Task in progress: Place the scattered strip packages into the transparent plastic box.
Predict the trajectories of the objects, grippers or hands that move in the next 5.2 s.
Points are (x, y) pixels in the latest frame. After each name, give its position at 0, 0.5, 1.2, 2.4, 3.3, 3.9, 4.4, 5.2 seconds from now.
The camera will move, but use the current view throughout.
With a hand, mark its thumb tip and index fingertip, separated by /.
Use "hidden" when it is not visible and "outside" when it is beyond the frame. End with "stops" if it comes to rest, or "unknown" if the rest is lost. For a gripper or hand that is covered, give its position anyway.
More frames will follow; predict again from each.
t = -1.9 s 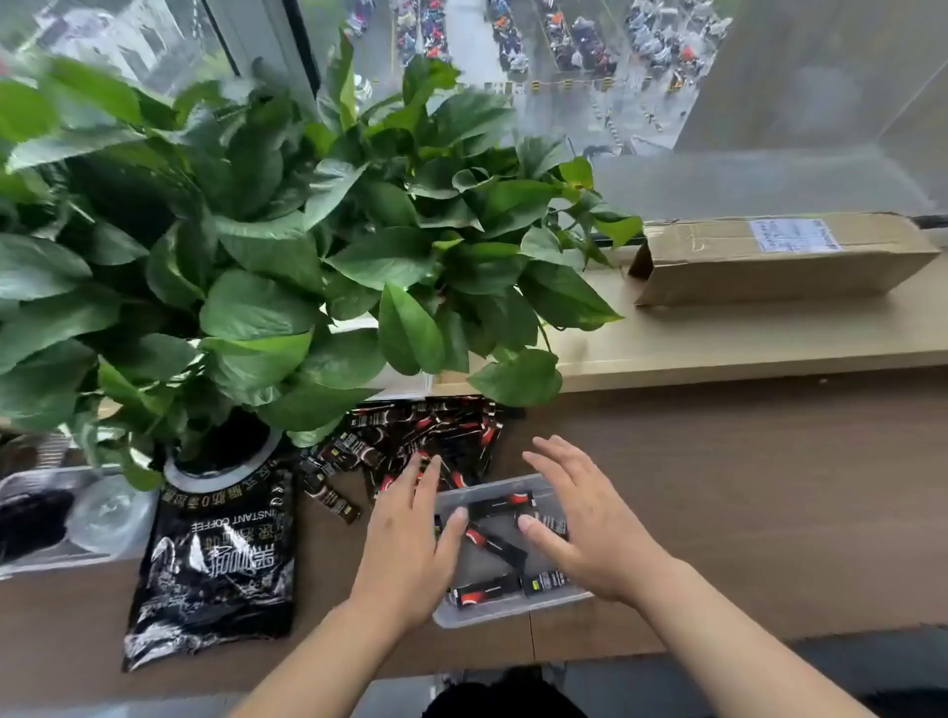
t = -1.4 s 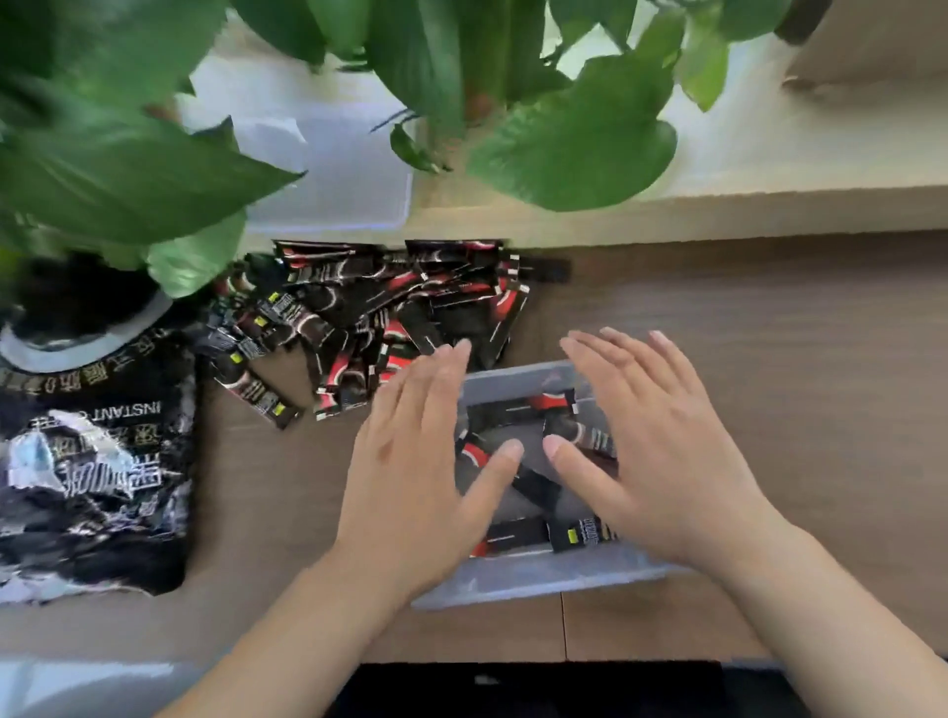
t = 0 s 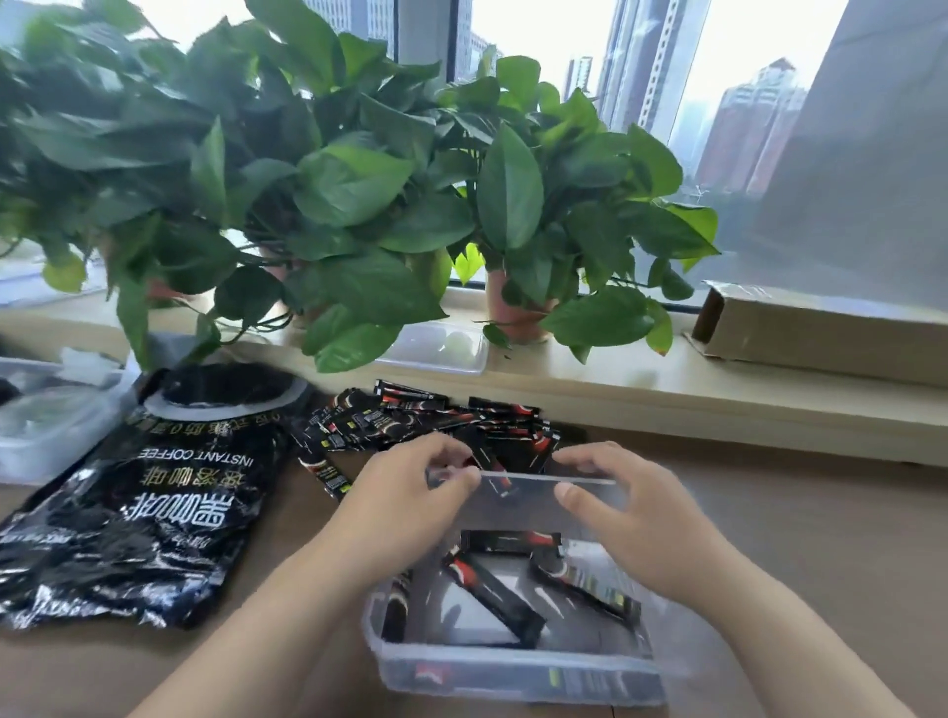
bunch of black coffee sachets: hidden (489, 434) (481, 438) (542, 624) hidden hidden hidden hidden
bunch of black coffee sachets: hidden hidden (556, 436) (590, 429) (524, 580) (524, 580) (524, 580) hidden
black and red coffee sachet: hidden hidden hidden hidden hidden (523, 436) (514, 611) (514, 611)
black and red coffee sachet: hidden hidden hidden hidden hidden hidden (568, 453) (575, 417)
left hand: (474, 465)/(478, 457) (444, 407)/(449, 398) (439, 431)/(447, 412) (422, 397)/(427, 411) (410, 422)/(425, 415) (474, 439)/(461, 417) (469, 487)/(500, 458) (424, 436)/(418, 432)
right hand: (559, 482)/(548, 453) (559, 428)/(558, 401) (534, 460)/(547, 414) (586, 415)/(597, 391) (597, 455)/(558, 409) (603, 432)/(594, 428) (560, 457)/(559, 439) (602, 417)/(607, 403)

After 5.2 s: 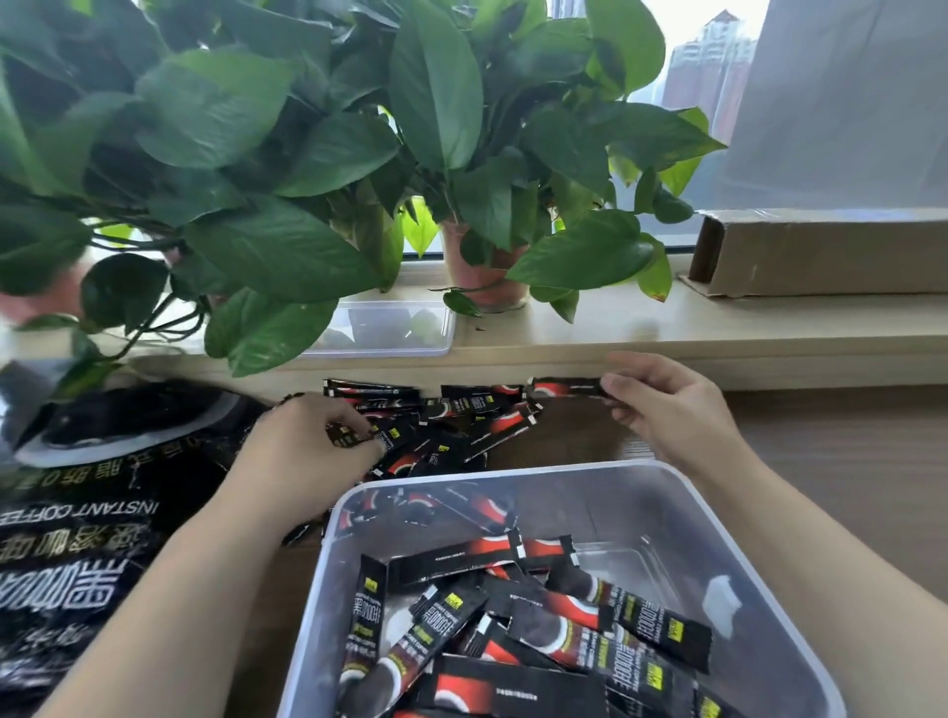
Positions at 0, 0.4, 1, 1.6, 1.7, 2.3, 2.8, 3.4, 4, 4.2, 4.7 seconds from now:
black and red coffee sachet: (570, 388) (647, 513) (627, 607) stops
black and red coffee sachet: (363, 434) (376, 442) (400, 370) (494, 607) stops
bunch of black coffee sachets: hidden hidden hidden hidden hidden hidden hidden (362, 423) (489, 465) (443, 574) (443, 574)
black and red coffee sachet: hidden hidden hidden hidden hidden hidden hidden hidden hidden (526, 443) (538, 678)
left hand: (382, 439)/(373, 434) (373, 454)/(382, 437) (387, 377)/(387, 367) (387, 390)/(381, 413) (351, 416)/(356, 425) (373, 494)/(365, 460) (394, 446)/(397, 448) (367, 381)/(373, 387) (444, 432)/(434, 422) (399, 360)/(401, 397) (357, 455)/(357, 410)
right hand: (603, 381)/(607, 362) (721, 371)/(636, 379) (613, 393)/(605, 402) (582, 414)/(579, 415) (574, 425)/(571, 419) (538, 512)/(524, 439) (541, 469)/(532, 437) (538, 473)/(539, 448) (558, 477)/(546, 454) (550, 450)/(558, 447) (651, 383)/(580, 390)

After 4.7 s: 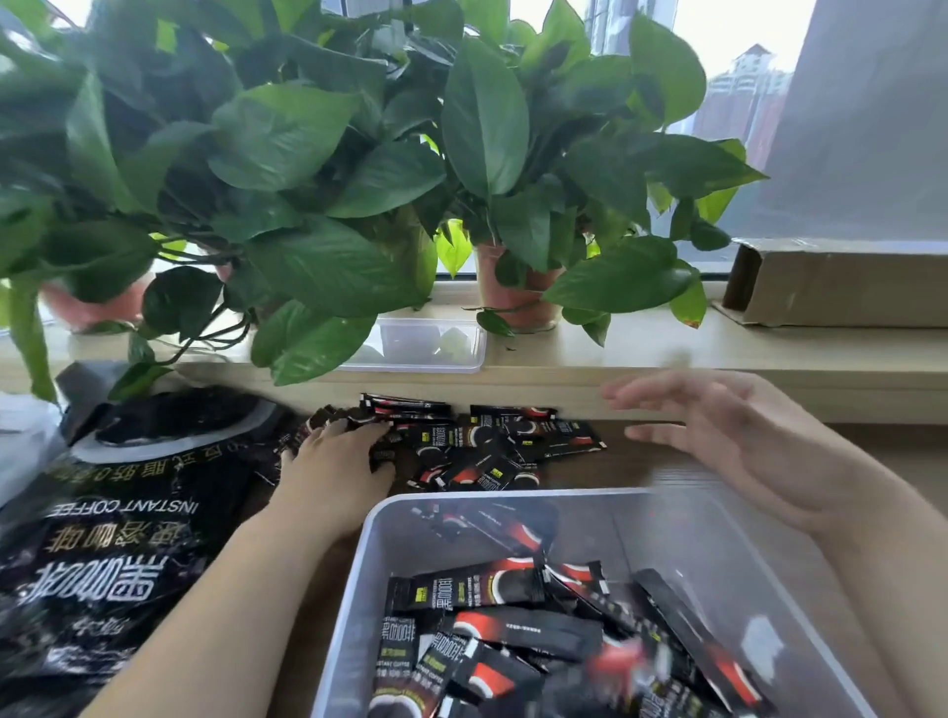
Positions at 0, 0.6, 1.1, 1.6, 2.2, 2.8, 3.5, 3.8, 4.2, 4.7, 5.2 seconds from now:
black and red coffee sachet: hidden (389, 434) (518, 464) (485, 593) (485, 593) (485, 593) (485, 593) (485, 593) (485, 593) (485, 593) hidden
black and red coffee sachet: hidden (568, 452) (576, 449) (586, 445) (635, 701) (635, 701) (635, 701) (635, 701) (635, 701) (635, 701) hidden
black and red coffee sachet: hidden hidden hidden hidden hidden (467, 394) (455, 626) (455, 626) (455, 626) (455, 626) hidden
bunch of black coffee sachets: hidden hidden hidden hidden hidden hidden hidden hidden (478, 461) (497, 420) (511, 628)
black and red coffee sachet: hidden hidden hidden hidden hidden hidden hidden hidden (535, 455) (627, 356) (540, 671)
left hand: (386, 468)/(387, 423) (394, 430)/(408, 419) (466, 446)/(463, 437) (379, 443)/(376, 438) (370, 455)/(378, 445) (450, 417)/(450, 397) (457, 526)/(468, 473) (477, 490)/(482, 463) (451, 463)/(446, 462) (440, 441)/(419, 424) (381, 436)/(391, 422)
right hand: (693, 407)/(616, 412) (585, 466)/(579, 450) (568, 472)/(583, 462) (595, 465)/(610, 451) (657, 372)/(645, 402) (617, 432)/(609, 456) (548, 520)/(539, 459) (548, 532)/(532, 472) (573, 475)/(578, 477) (680, 392)/(693, 388) (659, 448)/(624, 448)

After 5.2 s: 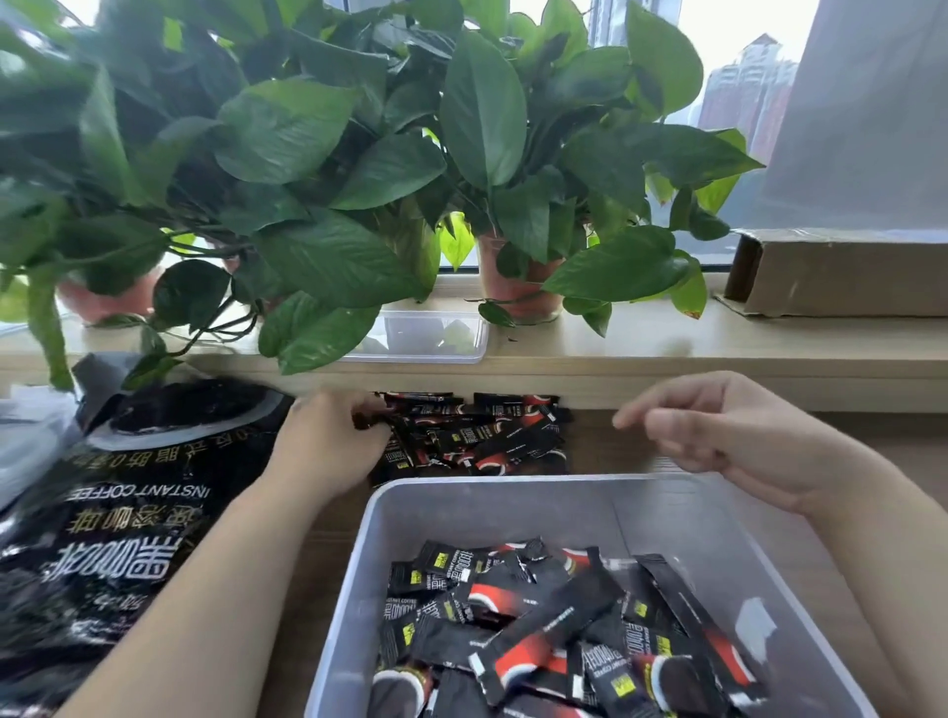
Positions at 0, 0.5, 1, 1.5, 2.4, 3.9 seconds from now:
black and red coffee sachet: hidden (397, 408) (398, 407) (394, 366) hidden hidden
black and red coffee sachet: hidden (516, 447) (547, 442) (587, 384) (484, 609) (484, 609)
bunch of black coffee sachets: hidden hidden hidden hidden (638, 359) (661, 644)
left hand: (385, 425)/(394, 411) (387, 441)/(400, 406) (405, 417)/(406, 408) (393, 376)/(403, 384) (390, 433)/(389, 432) (391, 450)/(402, 424)
right hand: (652, 430)/(621, 432) (544, 448)/(548, 396) (573, 439)/(567, 416) (613, 399)/(614, 409) (654, 390)/(684, 378) (589, 434)/(588, 426)

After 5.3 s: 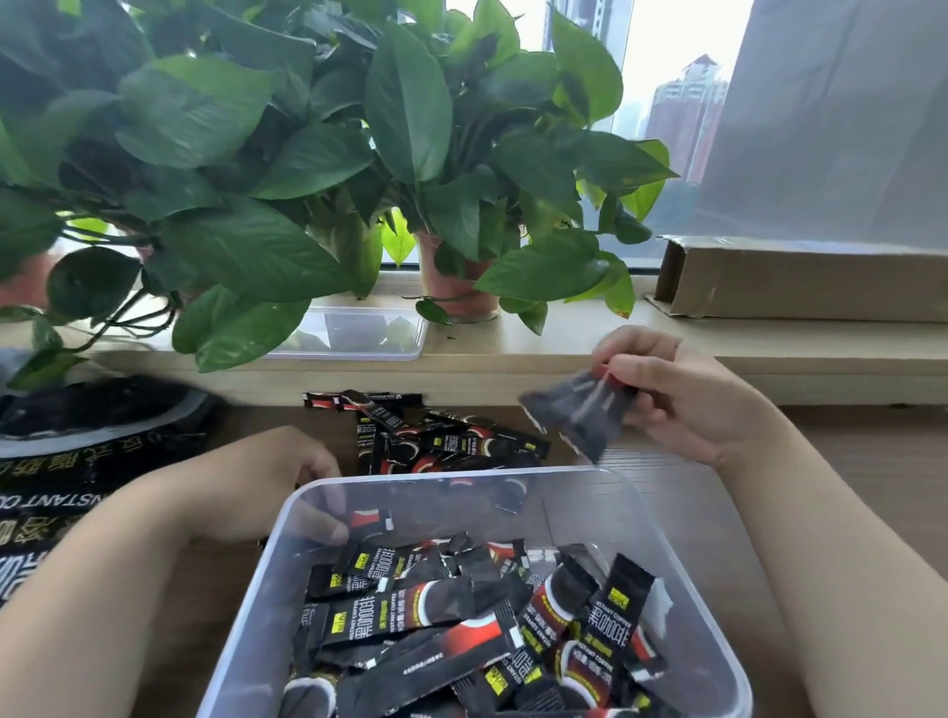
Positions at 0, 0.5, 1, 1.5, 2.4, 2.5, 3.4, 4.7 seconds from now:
bunch of black coffee sachets: (581, 410) (564, 602) stops
black and red coffee sachet: (355, 524) (358, 444) (419, 560) stops
bunch of black coffee sachets: hidden hidden hidden (496, 449) (548, 472) (527, 544) (539, 635) (539, 635)
black and red coffee sachet: hidden hidden hidden hidden hidden hidden (342, 443) (419, 436)
black and red coffee sachet: hidden hidden hidden hidden (500, 456) (500, 456) (500, 456) (532, 453)
left hand: (350, 533)/(336, 517) (376, 442)/(352, 432) (378, 448)/(371, 412) (393, 454)/(386, 451) (344, 438)/(353, 436) (342, 435)/(349, 429) (338, 463)/(334, 456) (375, 481)/(360, 459)
right hand: (620, 371)/(603, 366) (554, 370)/(553, 398) (502, 455)/(500, 419) (517, 457)/(516, 430) (591, 451)/(559, 419) (566, 474)/(517, 441) (561, 482)/(560, 471) (556, 461)/(566, 454)

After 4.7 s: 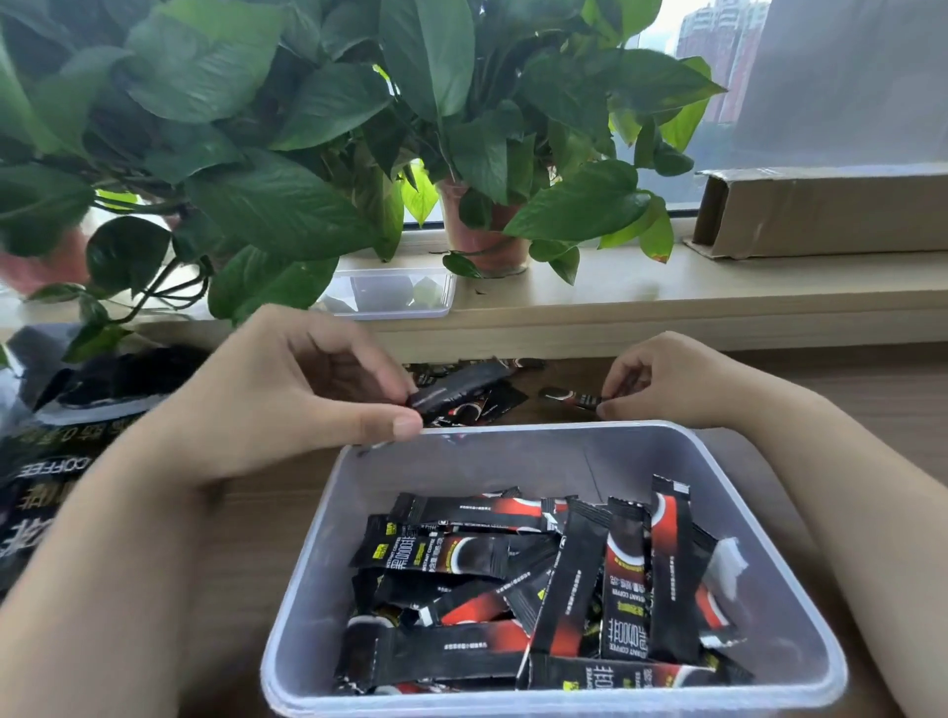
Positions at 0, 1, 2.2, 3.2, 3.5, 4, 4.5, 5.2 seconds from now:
black and red coffee sachet: (456, 389) (472, 544) (472, 544) hidden hidden hidden hidden hidden
bunch of black coffee sachets: hidden (422, 391) (421, 398) (490, 530) (430, 580) stops
bunch of black coffee sachets: hidden hidden hidden (546, 407) (542, 407) (546, 409) (520, 394) (549, 590)
bunch of black coffee sachets: hidden hidden hidden hidden (446, 406) (435, 404) (418, 391) (409, 330)
left hand: (421, 426)/(404, 406) (410, 407)/(426, 386) (413, 412)/(414, 409) (496, 458)/(495, 434) (379, 325)/(394, 351) (441, 428)/(440, 423) (413, 414)/(410, 402) (406, 355)/(380, 335)
right hand: (596, 411)/(606, 403) (494, 408)/(498, 358) (542, 405)/(528, 389) (528, 411)/(529, 402) (531, 413)/(517, 389) (528, 430)/(517, 400) (568, 391)/(567, 383) (582, 484)/(543, 434)

